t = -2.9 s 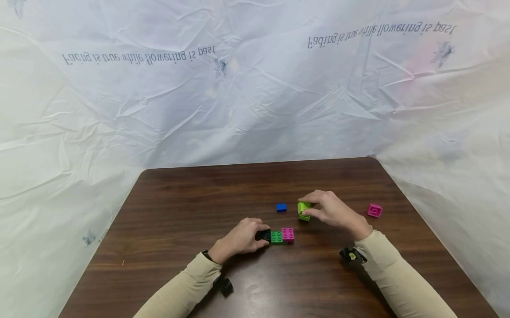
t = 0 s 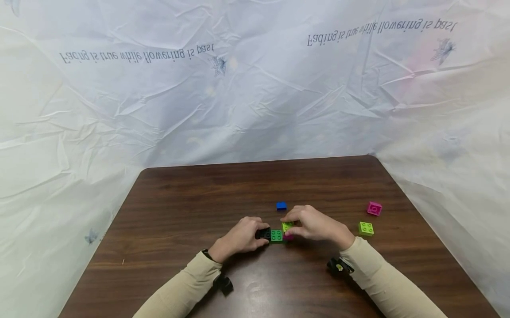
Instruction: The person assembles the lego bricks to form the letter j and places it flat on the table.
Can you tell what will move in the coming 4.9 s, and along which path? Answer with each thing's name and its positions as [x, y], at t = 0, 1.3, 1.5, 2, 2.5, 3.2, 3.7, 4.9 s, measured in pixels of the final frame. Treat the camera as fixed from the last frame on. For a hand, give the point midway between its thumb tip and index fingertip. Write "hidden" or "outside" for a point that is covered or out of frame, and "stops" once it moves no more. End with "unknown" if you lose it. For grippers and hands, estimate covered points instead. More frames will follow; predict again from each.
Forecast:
right hand: [284, 231] [284, 232] [285, 233] [284, 234] [284, 233] [284, 232] [284, 233] [287, 217]

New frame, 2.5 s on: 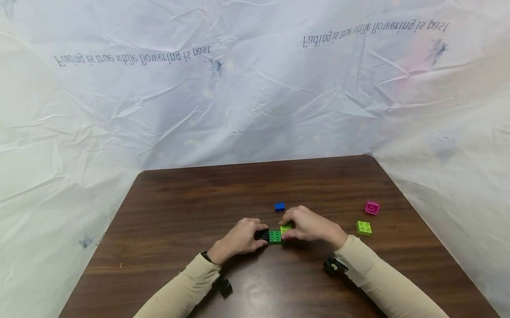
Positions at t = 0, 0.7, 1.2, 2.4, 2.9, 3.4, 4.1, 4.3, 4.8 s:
right hand: [282, 234] [282, 233] [282, 233] [285, 218] [288, 212] [291, 207] [294, 205] stops

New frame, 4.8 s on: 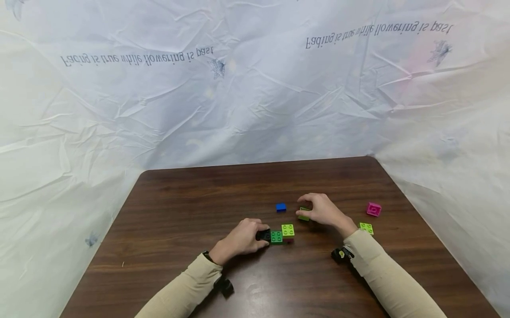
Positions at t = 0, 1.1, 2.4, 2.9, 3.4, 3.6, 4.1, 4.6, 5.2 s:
lime green lego brick: [304, 214] [304, 212] [301, 213] [301, 214] [299, 213] [298, 212] [296, 209] [293, 210] [290, 212]

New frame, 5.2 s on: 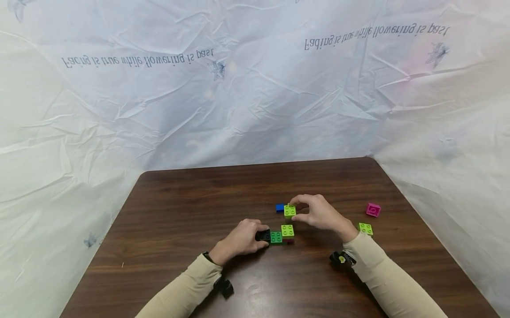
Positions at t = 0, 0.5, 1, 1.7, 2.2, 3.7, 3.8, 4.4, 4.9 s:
lime green lego brick: [290, 212] [287, 216] [284, 218] [282, 222] [284, 224] [288, 226] stops
right hand: [293, 214] [290, 218] [287, 220] [285, 225] [286, 228] [291, 231] stops

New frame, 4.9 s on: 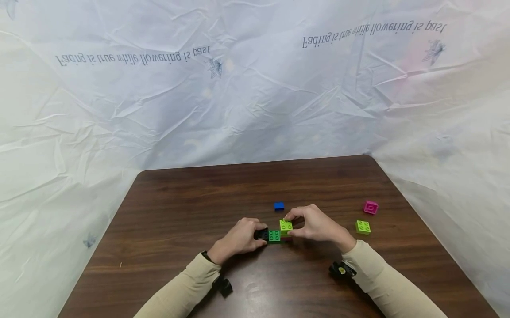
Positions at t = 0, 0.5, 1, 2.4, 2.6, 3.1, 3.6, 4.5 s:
right hand: [288, 230] [287, 232] [288, 232] [299, 217] [304, 215] [315, 209] [329, 206] [343, 208]

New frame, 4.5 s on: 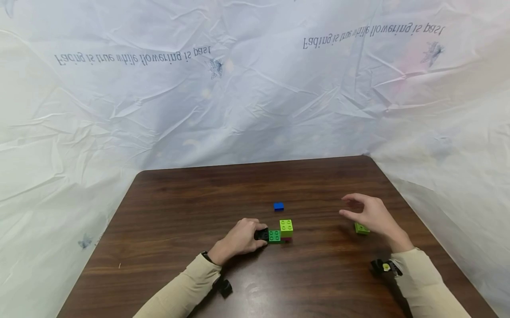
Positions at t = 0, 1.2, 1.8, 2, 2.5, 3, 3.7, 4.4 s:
right hand: [345, 208] [359, 218] [363, 224] [364, 226] [362, 227] [362, 228] [362, 229] [360, 225]

